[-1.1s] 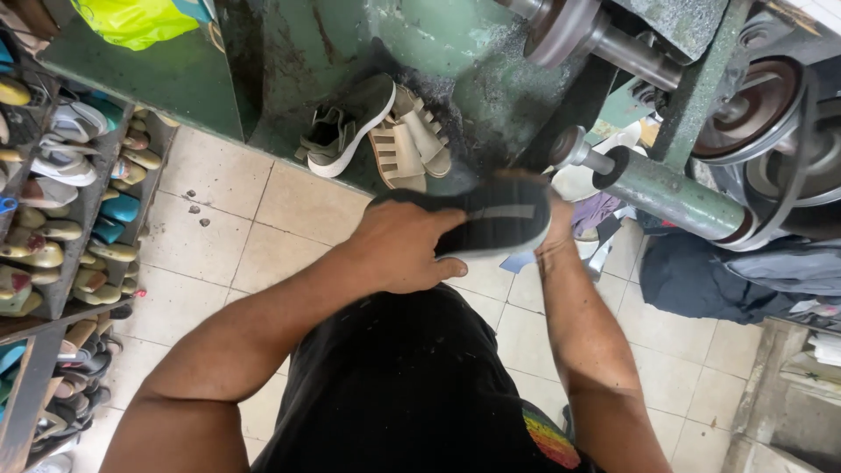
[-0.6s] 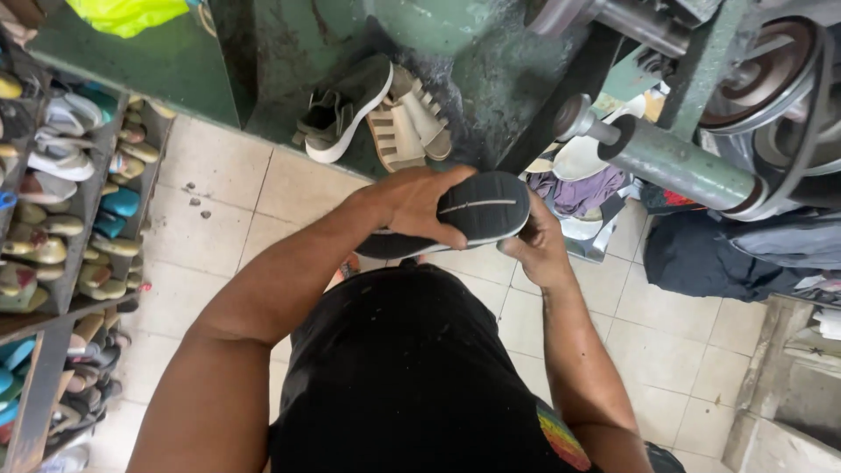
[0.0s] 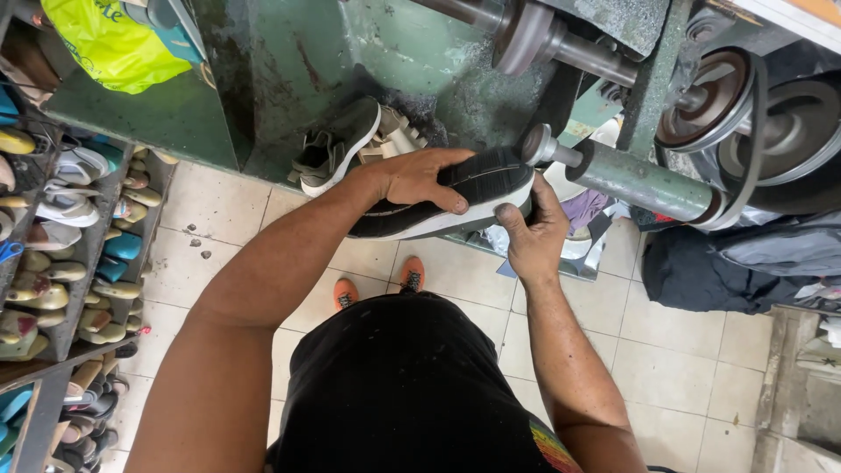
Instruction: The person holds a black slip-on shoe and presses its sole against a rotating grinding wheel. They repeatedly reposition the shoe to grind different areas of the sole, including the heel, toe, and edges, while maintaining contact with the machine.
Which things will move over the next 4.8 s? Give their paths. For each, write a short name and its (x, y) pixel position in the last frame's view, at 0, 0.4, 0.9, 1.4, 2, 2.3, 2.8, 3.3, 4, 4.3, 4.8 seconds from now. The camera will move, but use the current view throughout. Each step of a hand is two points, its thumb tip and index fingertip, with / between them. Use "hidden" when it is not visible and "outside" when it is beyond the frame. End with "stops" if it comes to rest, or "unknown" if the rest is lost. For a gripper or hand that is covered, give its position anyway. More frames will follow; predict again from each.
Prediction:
black slip-on shoe with white midsole: (447, 197) (442, 201) (442, 204) (442, 215) (454, 238) (469, 242) (490, 223) (490, 192) (469, 187) (490, 187) (488, 177)
left hand: (475, 220)/(483, 157) (473, 219)/(478, 158) (474, 210)/(481, 157) (489, 214)/(475, 154) (465, 232)/(455, 173) (440, 277)/(445, 215) (463, 271)/(459, 201) (464, 219)/(462, 166) (454, 219)/(448, 172) (466, 229)/(465, 166) (464, 210)/(464, 157)
right hand: (505, 206)/(524, 169) (504, 202)/(519, 165) (511, 195)/(519, 161) (522, 187)/(514, 159) (537, 172)/(513, 159) (539, 161)/(511, 159) (523, 154)/(505, 150) (518, 142)/(503, 138) (520, 201)/(508, 180) (536, 219)/(537, 178) (529, 206)/(533, 165)

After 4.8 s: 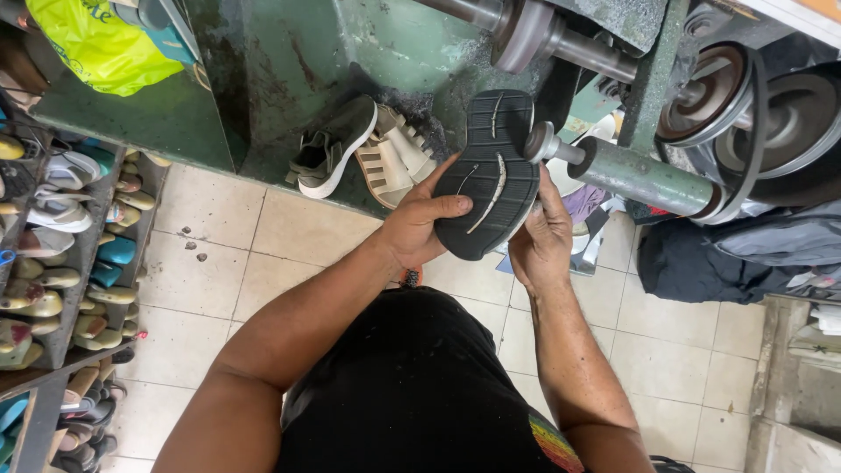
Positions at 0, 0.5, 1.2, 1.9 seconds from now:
black slip-on shoe with white midsole: (491, 173) (487, 162) (482, 152) (470, 143)
left hand: (468, 207)/(466, 154) (479, 191)/(468, 146) (489, 158)/(466, 148) (484, 145)/(454, 144)
right hand: (533, 202)/(537, 161) (535, 174)/(521, 144) (541, 149)/(513, 129) (532, 138)/(511, 118)

